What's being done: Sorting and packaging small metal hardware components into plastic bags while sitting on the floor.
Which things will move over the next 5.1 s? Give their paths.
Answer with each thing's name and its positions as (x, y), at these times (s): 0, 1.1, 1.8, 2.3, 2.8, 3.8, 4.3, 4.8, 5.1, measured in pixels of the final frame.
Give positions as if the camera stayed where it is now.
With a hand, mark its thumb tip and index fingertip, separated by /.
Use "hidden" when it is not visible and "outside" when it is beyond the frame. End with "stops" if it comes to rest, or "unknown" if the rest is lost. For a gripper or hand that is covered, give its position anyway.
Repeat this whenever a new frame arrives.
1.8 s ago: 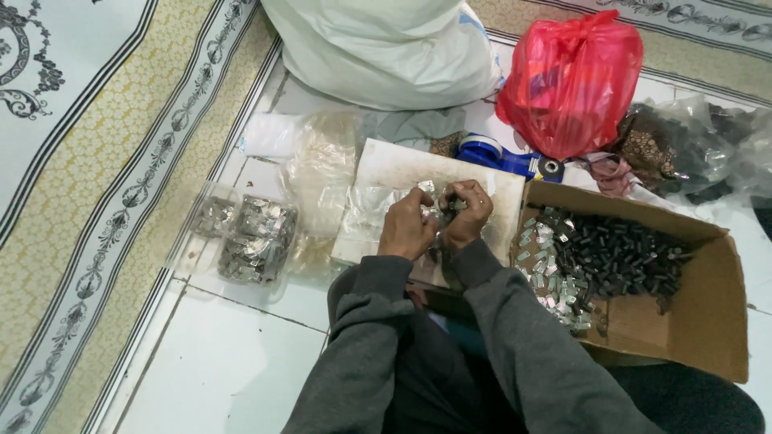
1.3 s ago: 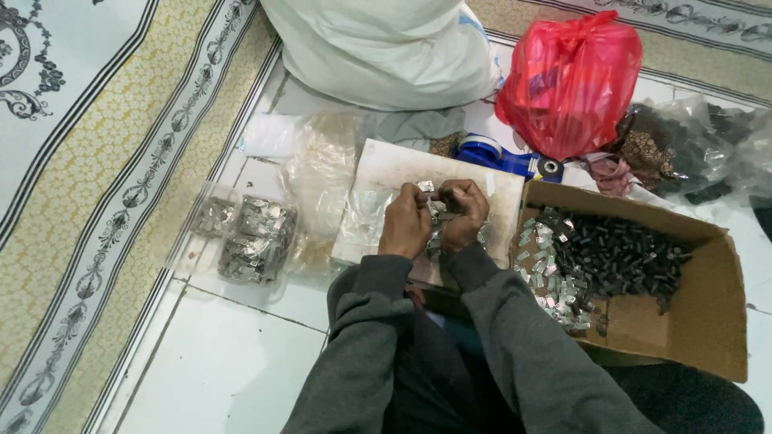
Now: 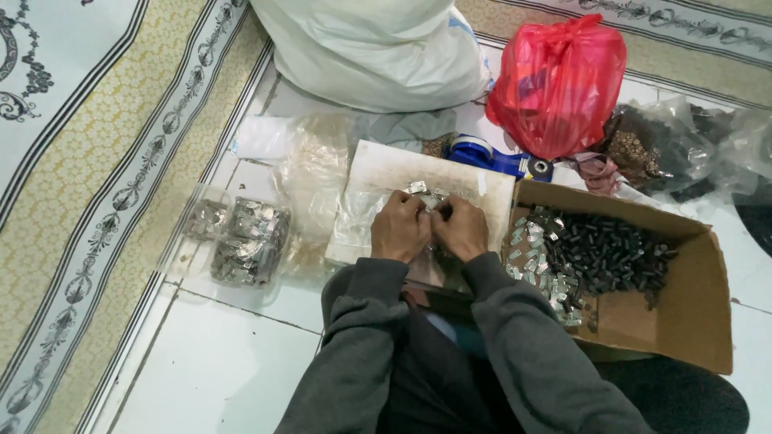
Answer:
small clear plastic bag: (358, 213) (352, 200) (363, 195) stops
pile of small silver metal clips: (428, 203) (434, 215) (429, 216) (444, 216) (447, 216) (436, 214) stops
left hand: (420, 212)/(422, 213) (396, 202)/(399, 183) (416, 209)/(417, 188) (423, 215)/(425, 190) (430, 222)/(434, 188) (432, 226)/(436, 193) (434, 225)/(435, 194) (428, 221)/(428, 185) (415, 212)/(416, 181)
right hand: (432, 216)/(437, 211) (414, 247)/(459, 189) (442, 187)/(442, 195) (495, 167)/(473, 192) (502, 162)/(488, 180) (468, 195)/(455, 199) (462, 206)/(445, 200) (446, 222)/(446, 174) (432, 208)/(435, 199)

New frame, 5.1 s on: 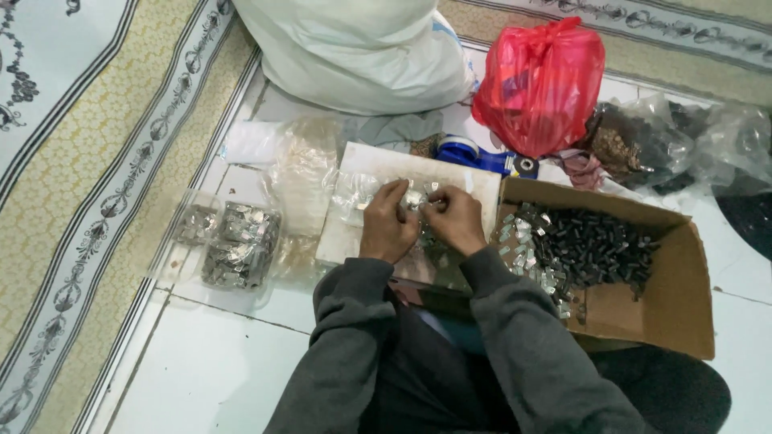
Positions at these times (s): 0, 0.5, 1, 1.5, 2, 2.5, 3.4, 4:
small clear plastic bag: (355, 197) (343, 166) (353, 173) (317, 169) (356, 204) (363, 210) stops
pile of small silver metal clips: (422, 213) (422, 213) (433, 209) (418, 202) (427, 198) (428, 208) (447, 214) (447, 214)
left hand: (407, 212)/(407, 181) (346, 174)/(350, 152) (330, 172)/(331, 143) (289, 160)/(289, 129) (416, 199)/(416, 173) (431, 211)/(433, 189) (432, 222)/(436, 190) (434, 222)/(439, 191)
right hand: (424, 208)/(427, 199) (418, 168)/(421, 159) (363, 233)/(360, 217) (402, 229)/(405, 199) (410, 221)/(419, 206) (419, 216)/(432, 207) (471, 160)/(467, 185) (459, 168)/(464, 188)

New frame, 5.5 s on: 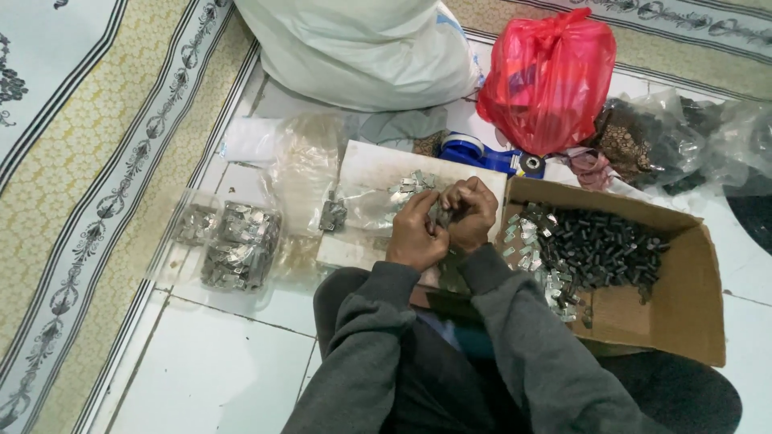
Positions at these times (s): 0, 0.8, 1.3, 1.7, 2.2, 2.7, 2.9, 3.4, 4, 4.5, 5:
pile of small silver metal clips: (439, 216) (439, 221) (421, 210) (431, 214) (442, 216) (452, 222) (453, 223) (454, 226) (450, 221) stops
left hand: (434, 227)/(435, 195) (410, 224)/(414, 194) (415, 223)/(416, 192) (420, 224)/(422, 194) (430, 229)/(434, 200) (432, 232)/(438, 202) (433, 233)/(439, 203) (434, 232)/(438, 201) (435, 231)/(440, 199) (435, 229)/(440, 198) (429, 227)/(432, 195)
right hand: (461, 190)/(467, 201) (458, 209)/(462, 190) (405, 223)/(402, 180) (421, 215)/(431, 209) (464, 183)/(463, 198) (476, 173)/(482, 194) (488, 171)/(489, 192) (509, 164)/(505, 181) (468, 179)/(471, 193) (473, 196)/(460, 189) (494, 195)/(475, 175)

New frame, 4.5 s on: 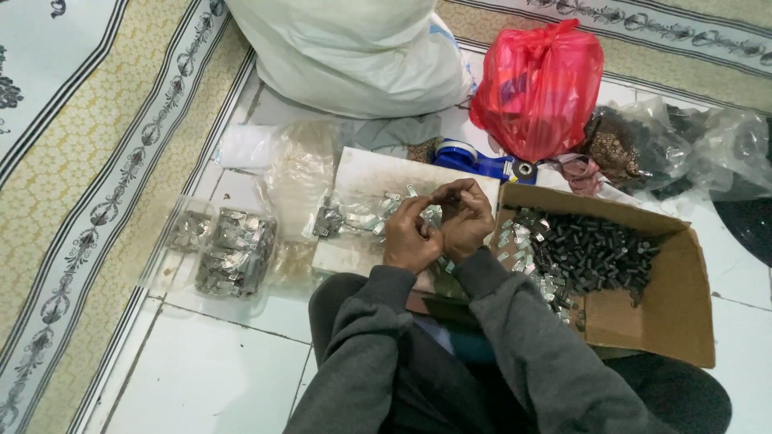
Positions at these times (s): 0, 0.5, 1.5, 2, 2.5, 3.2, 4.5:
left hand: (428, 231)/(432, 200) (423, 229)/(425, 197) (412, 227)/(411, 195) (420, 230)/(421, 201) (423, 234)/(427, 204) stops
right hand: (465, 198)/(452, 191) (485, 197)/(467, 177) (411, 222)/(419, 201) (456, 187)/(448, 201) (466, 185)/(464, 199) (508, 167)/(479, 181) (464, 201)/(455, 206)

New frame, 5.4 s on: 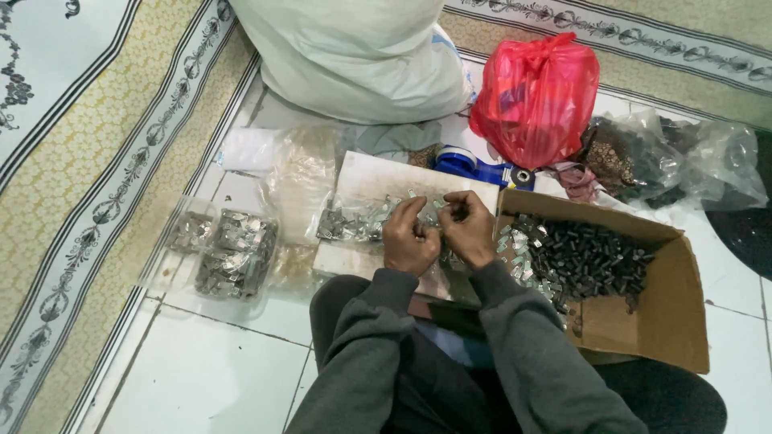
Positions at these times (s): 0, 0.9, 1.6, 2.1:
pile of small silver metal clips: (437, 225) (421, 218) (440, 224) (453, 225)
left hand: (422, 231)/(426, 200) (412, 227)/(409, 195) (421, 231)/(419, 200) (428, 234)/(431, 201)
right hand: (442, 213)/(446, 199) (409, 226)/(413, 212) (462, 190)/(453, 211) (497, 189)/(484, 194)

